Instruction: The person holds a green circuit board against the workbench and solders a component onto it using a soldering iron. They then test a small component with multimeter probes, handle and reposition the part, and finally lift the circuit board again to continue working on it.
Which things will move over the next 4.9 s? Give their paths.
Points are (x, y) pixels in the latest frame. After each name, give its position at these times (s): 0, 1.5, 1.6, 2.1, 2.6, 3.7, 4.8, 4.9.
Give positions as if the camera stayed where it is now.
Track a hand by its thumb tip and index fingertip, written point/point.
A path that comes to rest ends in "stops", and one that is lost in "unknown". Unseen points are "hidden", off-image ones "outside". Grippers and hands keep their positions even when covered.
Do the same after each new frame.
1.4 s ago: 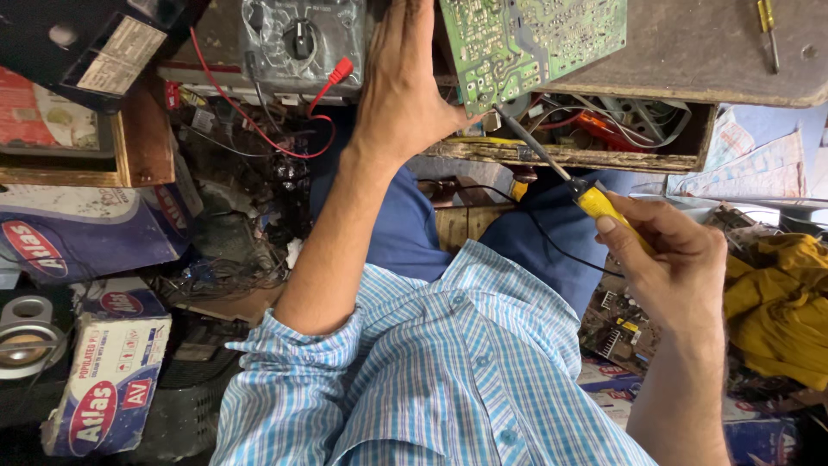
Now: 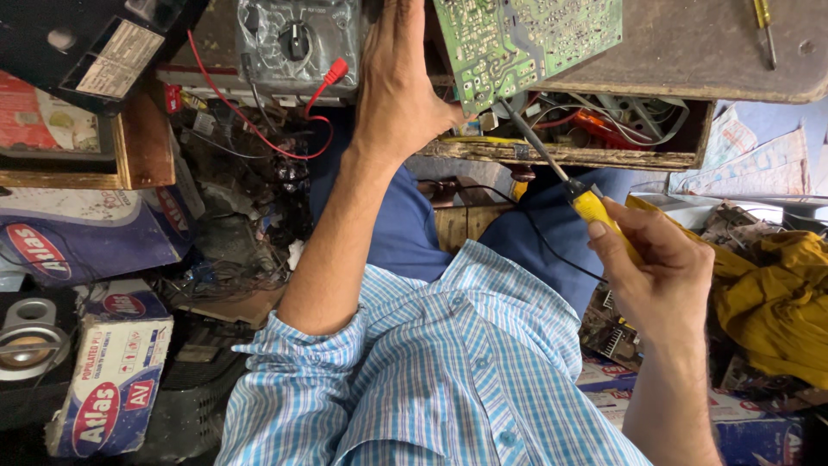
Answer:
yellow-handled soldering iron: (577, 193) (580, 179) (581, 179) (585, 178) (586, 179) (585, 180) (577, 184) (576, 186)
left hand: (478, 100)/outside (468, 128)/(443, 91) (470, 119)/(464, 95) (461, 101)/(476, 87) (465, 83)/(485, 94) stops
right hand: (598, 225)/(606, 206) (600, 210)/(604, 190) (602, 210)/(606, 191) (609, 212)/(612, 194) (611, 213)/(617, 193) (612, 214)/(618, 194) (604, 216)/(606, 196) (605, 217)/(602, 199)

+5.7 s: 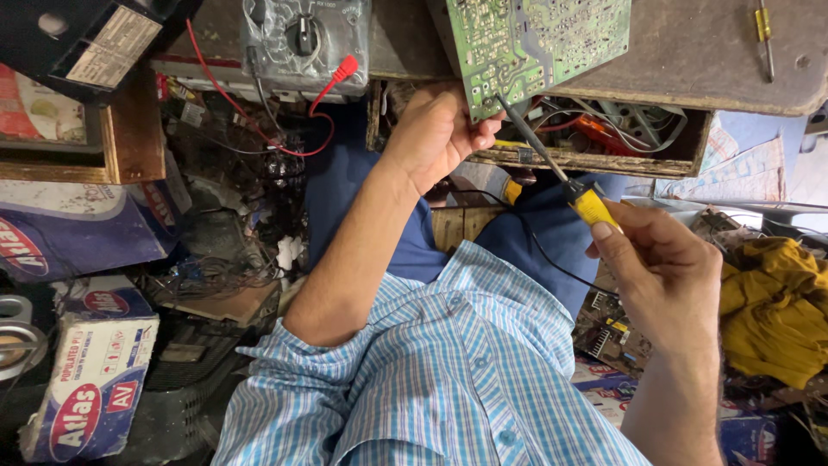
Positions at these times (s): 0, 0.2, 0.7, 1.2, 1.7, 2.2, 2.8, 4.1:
yellow-handled soldering iron: (577, 193) (580, 192) (707, 154) (598, 187) (575, 194) (569, 195) (573, 194) (579, 192)
left hand: (473, 88)/(495, 96) (473, 86)/(494, 93) (461, 89)/(481, 92) (461, 101)/(473, 80) (467, 103)/(471, 76) (463, 105)/(468, 77) (495, 105)/(434, 24) (492, 114)/outside
right hand: (601, 227)/(605, 206) (611, 229)/(613, 208) (716, 199)/(732, 189) (615, 224)/(630, 204) (594, 228)/(610, 213) (591, 228)/(599, 209) (594, 227)/(602, 206) (603, 225)/(610, 204)

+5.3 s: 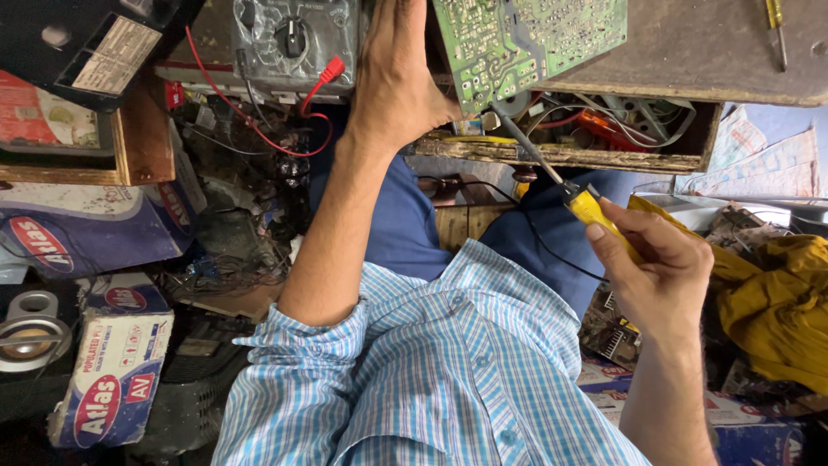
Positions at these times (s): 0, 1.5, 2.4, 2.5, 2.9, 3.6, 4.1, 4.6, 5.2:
yellow-handled soldering iron: (573, 194) (741, 101) (624, 161) (619, 161) (620, 146) (639, 153) (615, 156) (592, 160) (590, 159)
green circuit board: (529, 38) (529, 28) (543, 25) (539, 30) stops
left hand: (480, 99)/outside (462, 101)/(479, 82) (487, 98)/(492, 75) (484, 105)/(489, 82) (482, 109)/(482, 82) (484, 104)/(481, 76) (484, 105)/(481, 75) (483, 104)/(481, 81) (487, 104)/(486, 82)
right hand: (595, 228)/(606, 209) (745, 152)/(765, 130) (665, 202)/(676, 169) (661, 201)/(669, 170) (669, 182)/(658, 151) (679, 194)/(689, 169) (648, 191)/(661, 170) (621, 189)/(623, 168) (617, 187)/(618, 165)

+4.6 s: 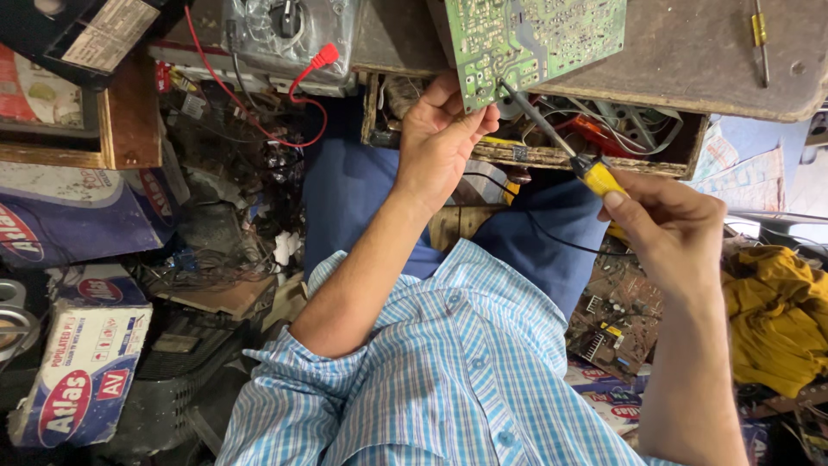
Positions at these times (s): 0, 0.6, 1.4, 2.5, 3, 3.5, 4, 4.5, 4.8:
yellow-handled soldering iron: (583, 164) (582, 163) (585, 161) (573, 167) (580, 165) (582, 164) (584, 163) (616, 157) (718, 157)
left hand: (480, 105)/(479, 81) (485, 104)/(484, 83) (492, 108)/(485, 83) (491, 106)/(488, 81) (475, 105)/(485, 84) (477, 99)/(486, 86) (498, 105)/(489, 78) (489, 98)/(488, 85) (488, 145)/(481, 110)
right hand: (611, 193)/(614, 174) (607, 192)/(608, 170) (615, 189)/(618, 167) (601, 195)/(599, 173) (610, 195)/(611, 172) (613, 192)/(612, 171) (615, 190)/(616, 169) (644, 189)/(651, 169) (715, 198)/(712, 195)

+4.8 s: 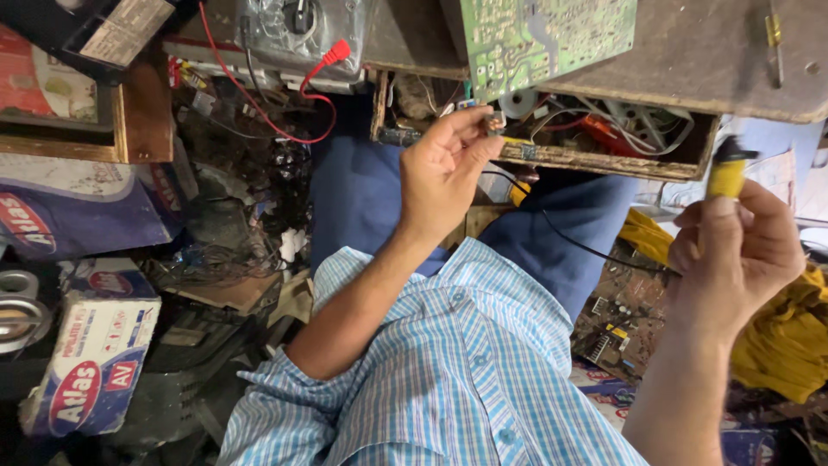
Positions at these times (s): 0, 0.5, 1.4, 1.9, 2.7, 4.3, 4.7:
yellow-handled soldering iron: (730, 158) (610, 207) hidden hidden hidden hidden hidden
green circuit board: (547, 36) (547, 36) (547, 36) (547, 36) outside outside outside
small coil component: (494, 122) (519, 136) (467, 113) (468, 91) (314, 108) (324, 207) (307, 184)
left hand: (496, 143)/(490, 108) (519, 148)/(518, 110) (462, 127)/(465, 104) (448, 101)/(464, 67) (292, 94)/(266, 25) (316, 206)/(334, 187) (298, 184)/(320, 166)
right hand: (725, 199)/(723, 196) (589, 214)/(594, 198) (527, 120)/(537, 108) (580, 212)/(586, 191) (515, 50)/outside outside unknown

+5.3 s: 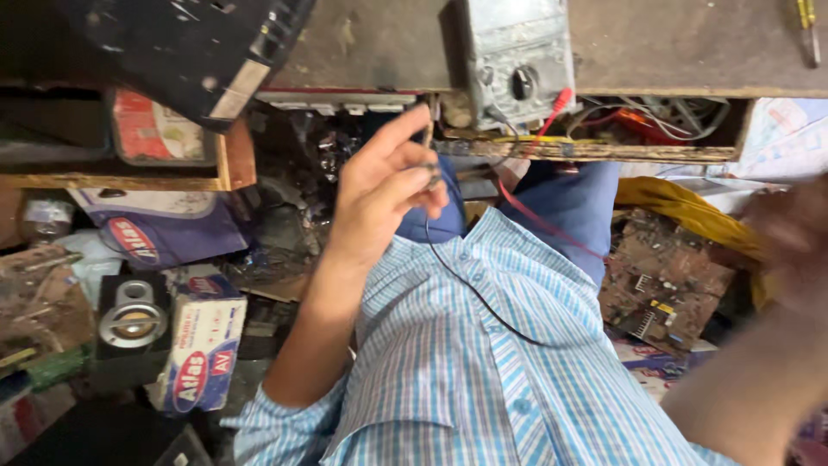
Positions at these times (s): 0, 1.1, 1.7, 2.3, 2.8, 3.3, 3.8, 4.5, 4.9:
small coil component: (432, 175) (498, 126) (502, 135) (511, 129) (534, 119) (591, 182) (567, 146) (558, 150) (581, 149)
multimeter probe with red lead: hidden (645, 131) (573, 111) (603, 107) (596, 95) (693, 130) (671, 109) (648, 108) (701, 126)
multimeter probe with black lead: hidden (690, 161) (597, 139) (624, 134) (616, 126) (720, 174) (691, 142) (663, 142) (711, 157)
left hand: (415, 174)/(420, 123) (488, 135)/(491, 102) (496, 148)/(499, 111) (496, 137)/(496, 88) (527, 131)/(512, 60) (569, 181)/(560, 109) (551, 150)/(551, 123) (559, 175)/(555, 138) (590, 169)/(587, 140)
right hand: (805, 178)/(787, 161) (663, 151)/(657, 141) (524, 154)/(521, 131) (539, 151)/(541, 125) (547, 130)/(529, 112) (601, 201)/(583, 153) (578, 165)/(585, 115) (558, 164)/(569, 132) (581, 172)/(608, 144)

